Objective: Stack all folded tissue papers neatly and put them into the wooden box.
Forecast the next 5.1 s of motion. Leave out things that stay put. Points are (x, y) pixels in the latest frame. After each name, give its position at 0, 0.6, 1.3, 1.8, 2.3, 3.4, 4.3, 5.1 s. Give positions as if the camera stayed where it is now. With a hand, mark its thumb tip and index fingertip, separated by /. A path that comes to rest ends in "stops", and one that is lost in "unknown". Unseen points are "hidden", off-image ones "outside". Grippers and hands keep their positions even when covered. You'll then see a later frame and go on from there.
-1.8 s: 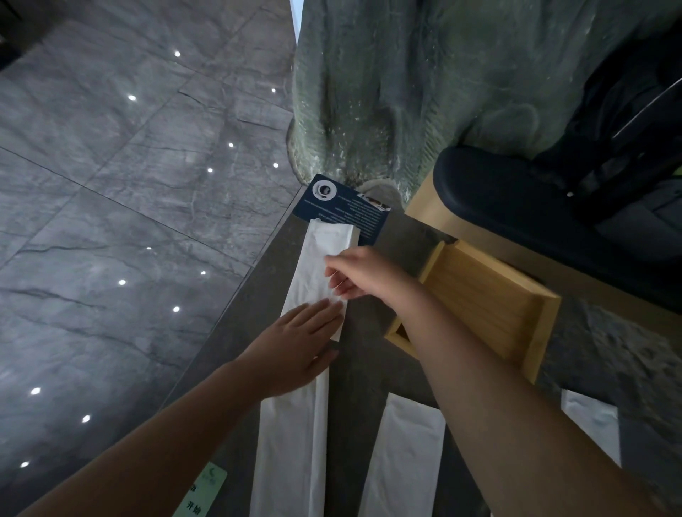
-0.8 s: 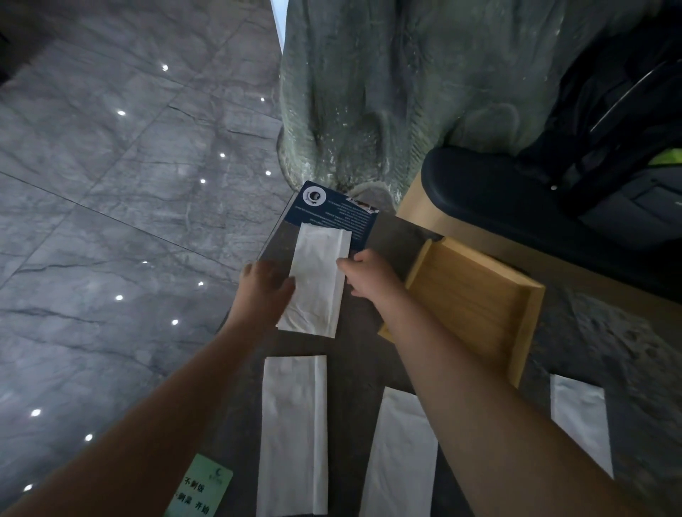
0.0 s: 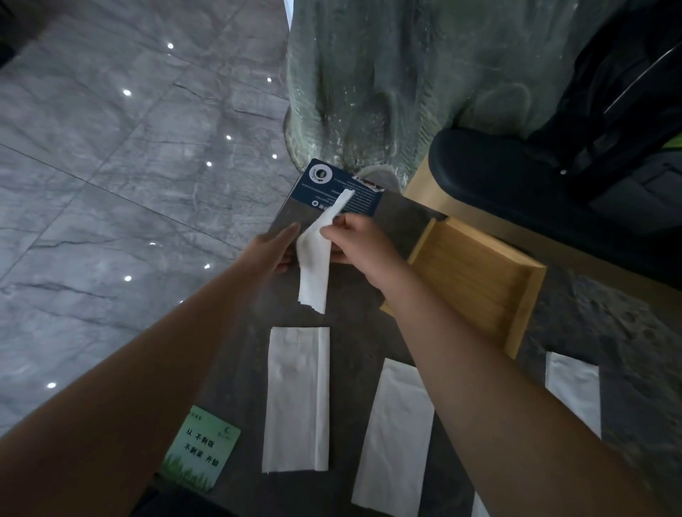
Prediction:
folded white tissue: (318, 252) (289, 362) (297, 399) (296, 398) (291, 401) (379, 435) (400, 437) (392, 438)
left hand: (301, 225)/(299, 245) (285, 355)/(286, 347) (284, 393)/(281, 382) (279, 405)/(270, 400) (274, 393)/(264, 385) (374, 436)/(369, 420) (371, 438)/(368, 454) (371, 431)/(361, 434)
right hand: (324, 233)/(324, 237) (314, 321)/(314, 333) (323, 360)/(326, 358) (317, 360)/(331, 357) (319, 364)/(336, 351) (414, 389)/(412, 389) (426, 403)/(435, 413) (420, 410)/(429, 419)

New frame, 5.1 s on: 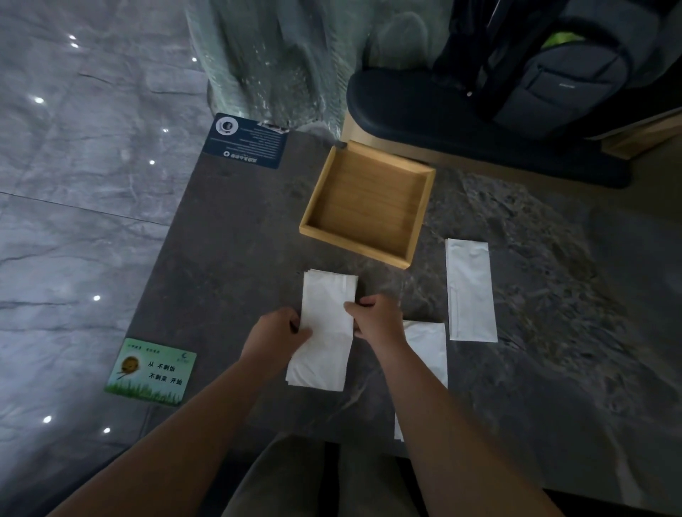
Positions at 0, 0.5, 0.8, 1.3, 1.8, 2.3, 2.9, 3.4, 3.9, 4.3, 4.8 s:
folded white tissue: (324, 329) (343, 321) (381, 326) (425, 385) (421, 383) (424, 380) (424, 379) (429, 375) (463, 348) (477, 320) (479, 294)
left hand: (307, 329)/(297, 332) (338, 321)/(316, 301) (377, 333)/(368, 326) (421, 403)/(412, 387) (410, 398)/(405, 396) (409, 394)/(402, 400) (410, 389)/(393, 407) (416, 392)/(392, 406) (462, 357)/(450, 349) (464, 328)/(456, 315) (466, 303)/(454, 288)
right hand: (344, 304)/(350, 307) (356, 292)/(356, 293) (399, 293)/(395, 291) (442, 350)/(450, 368) (435, 351)/(443, 366) (437, 346)/(445, 359) (443, 351)/(450, 352) (437, 347)/(443, 357) (477, 318)/(474, 310) (499, 286)/(494, 285) (489, 252)/(487, 257)

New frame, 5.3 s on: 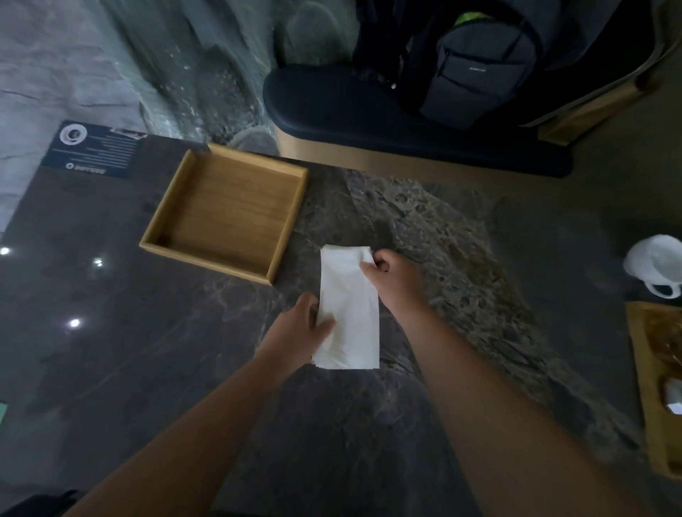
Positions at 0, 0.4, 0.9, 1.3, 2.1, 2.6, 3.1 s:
folded white tissue: (348, 308) (345, 308) (345, 309) (340, 301) (240, 218) (250, 218) (253, 215)
left hand: (332, 318)/(320, 312) (324, 316)/(305, 324) (323, 318)/(308, 324) (316, 297)/(305, 311) (234, 206)/(234, 198) (241, 207)/(240, 201) (244, 208)/(234, 187)
right hand: (363, 265)/(369, 274) (362, 277)/(376, 280) (358, 285)/(364, 290) (340, 269)/(349, 270) (266, 203)/(270, 199) (276, 200)/(288, 196) (255, 238)/(265, 233)

